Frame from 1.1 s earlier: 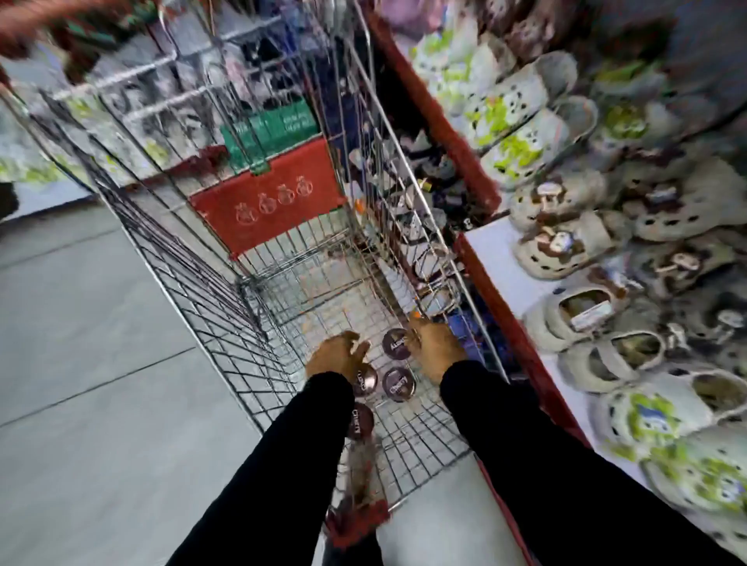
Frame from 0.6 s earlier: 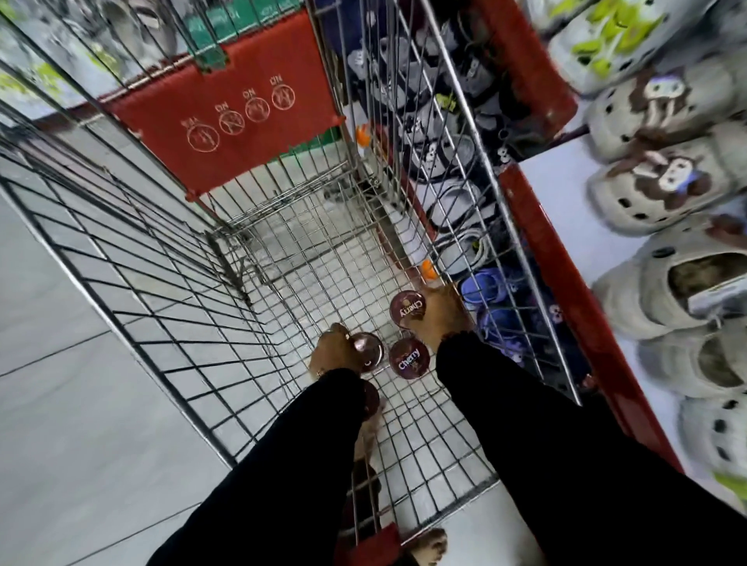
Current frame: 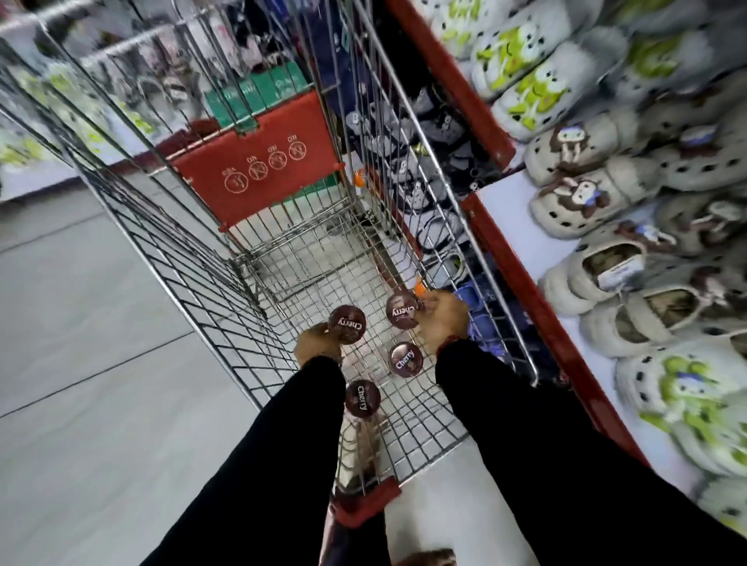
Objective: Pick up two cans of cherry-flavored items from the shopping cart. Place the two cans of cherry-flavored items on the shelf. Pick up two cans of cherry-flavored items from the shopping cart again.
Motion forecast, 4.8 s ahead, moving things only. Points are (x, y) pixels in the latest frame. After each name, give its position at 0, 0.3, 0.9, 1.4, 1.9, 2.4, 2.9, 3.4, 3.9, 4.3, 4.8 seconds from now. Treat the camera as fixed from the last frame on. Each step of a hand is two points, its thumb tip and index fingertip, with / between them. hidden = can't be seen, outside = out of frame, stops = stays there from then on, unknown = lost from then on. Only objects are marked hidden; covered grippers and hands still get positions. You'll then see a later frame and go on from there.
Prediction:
round maroon Cherry tin: (347, 323) (365, 332) outside hidden hidden hidden hidden hidden hidden hidden hidden
round maroon Cherry tin: (404, 309) (432, 316) outside hidden hidden hidden hidden hidden hidden hidden hidden
left hand: (344, 327)/(334, 328) (354, 336)/(342, 335) outside/(699, 411) unknown
right hand: (414, 317)/(422, 303) (451, 333)/(460, 316) outside unknown

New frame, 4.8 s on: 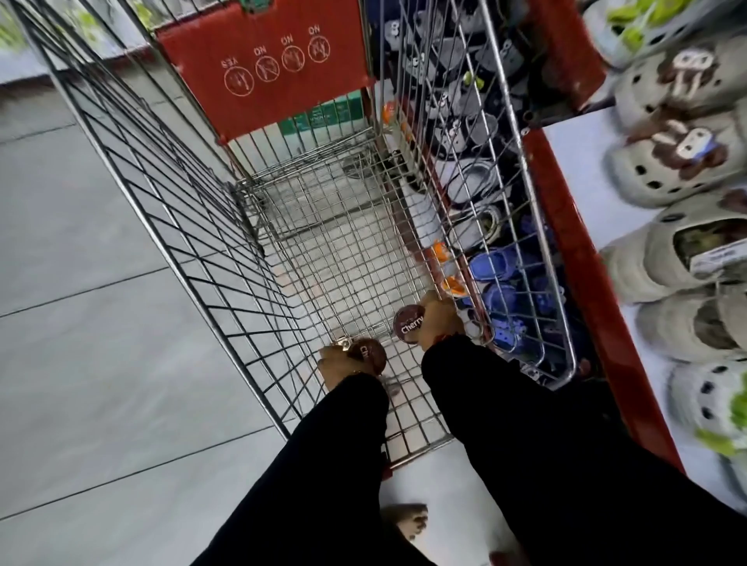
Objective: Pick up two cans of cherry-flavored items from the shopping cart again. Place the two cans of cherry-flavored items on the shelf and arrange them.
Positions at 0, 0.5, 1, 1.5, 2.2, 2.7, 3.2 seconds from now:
round maroon Cherry tin: (366, 355) (368, 323) (437, 381) hidden hidden hidden hidden
round maroon Cherry tin: (411, 323) (424, 304) (553, 300) hidden hidden hidden hidden
left hand: (372, 358)/(349, 358) (359, 337)/(355, 336) (416, 361)/(402, 333) unknown
right hand: (407, 338)/(426, 307) (432, 308)/(450, 301) (580, 355)/(591, 328) unknown

